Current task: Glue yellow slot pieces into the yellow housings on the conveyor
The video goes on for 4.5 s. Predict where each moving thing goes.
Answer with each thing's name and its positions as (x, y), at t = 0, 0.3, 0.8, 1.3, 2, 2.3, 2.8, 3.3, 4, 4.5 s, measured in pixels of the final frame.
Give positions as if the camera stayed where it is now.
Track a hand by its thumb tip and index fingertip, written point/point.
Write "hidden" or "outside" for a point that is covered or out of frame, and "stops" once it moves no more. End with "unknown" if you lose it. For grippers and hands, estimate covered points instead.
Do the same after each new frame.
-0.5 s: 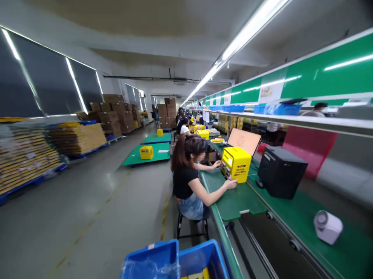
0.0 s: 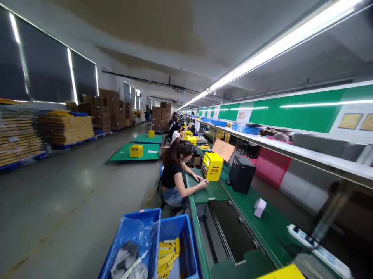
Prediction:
yellow slot pieces: hidden hidden outside outside outside outside hidden outside outside (104, 275)
white glue tube: hidden outside outside outside outside outside outside outside outside (141, 248)

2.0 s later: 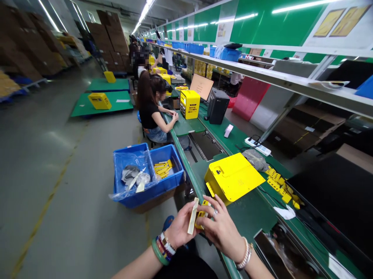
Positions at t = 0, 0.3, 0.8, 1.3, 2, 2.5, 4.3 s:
yellow slot pieces: (196, 216) (193, 217) (166, 239) (105, 204) (97, 191) (103, 179) (69, 147)
white glue tube: (141, 184) (141, 184) (141, 184) (141, 184) (137, 183) (125, 162) (85, 164)
left hand: (197, 202)/(201, 206) (195, 204)/(201, 203) (176, 219)/(183, 222) (116, 193)/(118, 197) (107, 184)/(106, 185) (109, 170)/(112, 172) (65, 141)/(73, 144)
right hand: (204, 226)/(195, 225) (204, 231)/(190, 222) (177, 212)/(168, 215) (141, 184)/(142, 188) (136, 187)/(137, 188) (124, 165)/(128, 167) (87, 166)/(88, 166)

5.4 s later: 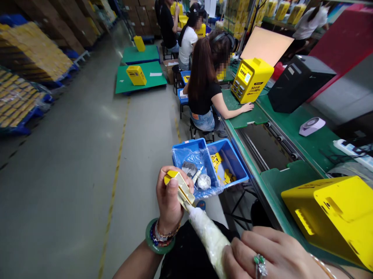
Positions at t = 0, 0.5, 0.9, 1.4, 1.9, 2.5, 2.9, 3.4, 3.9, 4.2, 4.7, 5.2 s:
yellow slot pieces: (181, 189) (183, 190) (185, 191) (195, 198) (191, 193) (195, 198) (195, 201) (198, 202) (200, 203) (201, 205) (201, 198) (205, 195)
white glue tube: hidden hidden (208, 247) (210, 251) (259, 225) (236, 256) (220, 254) (217, 257) (219, 258) (219, 261) (251, 238) (270, 220)
left hand: (174, 178)/(179, 178) (179, 180)/(182, 178) (185, 181)/(187, 180) (202, 181)/(201, 182) (196, 169)/(198, 184) (200, 173)/(200, 186) (201, 178)/(201, 183) (205, 180)/(205, 184) (210, 182)/(210, 187) (212, 184)/(214, 189) (210, 175)/(211, 189) (197, 168)/(206, 182)

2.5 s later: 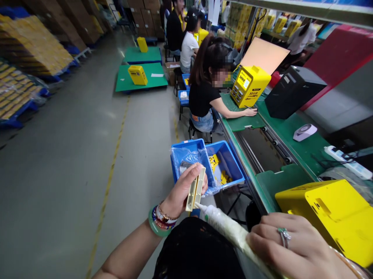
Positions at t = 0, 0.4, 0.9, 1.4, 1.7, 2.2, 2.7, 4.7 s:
yellow slot pieces: (195, 189) (196, 191) (199, 191) (201, 192) (201, 194) (201, 190) (205, 187) (207, 201)
white glue tube: (233, 232) (218, 235) (215, 238) (217, 238) (218, 240) (247, 219) (264, 208) hidden
left hand: (201, 166)/(201, 178) (202, 170)/(202, 175) (206, 171)/(205, 176) (210, 173)/(210, 179) (212, 175)/(214, 181) (210, 169)/(210, 182) (198, 162)/(206, 175) (195, 174)/(207, 182)
right hand: (281, 277)/(261, 261) (236, 265)/(241, 275) outside outside outside (267, 229)/(268, 237) (272, 218)/(273, 218) unknown

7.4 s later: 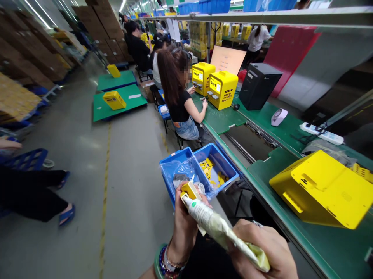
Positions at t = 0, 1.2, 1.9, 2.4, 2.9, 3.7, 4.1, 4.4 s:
white glue tube: (220, 230) (215, 216) (213, 211) (213, 210) (214, 211) (220, 207) (224, 202) (233, 203)
right hand: (236, 243)/(234, 258) (225, 234)/(230, 235) (224, 229)/(226, 234) (229, 233)/(231, 235) (231, 237)/(238, 238) (237, 228)/(248, 237) (231, 211)/(243, 222) (243, 210)/(251, 222)

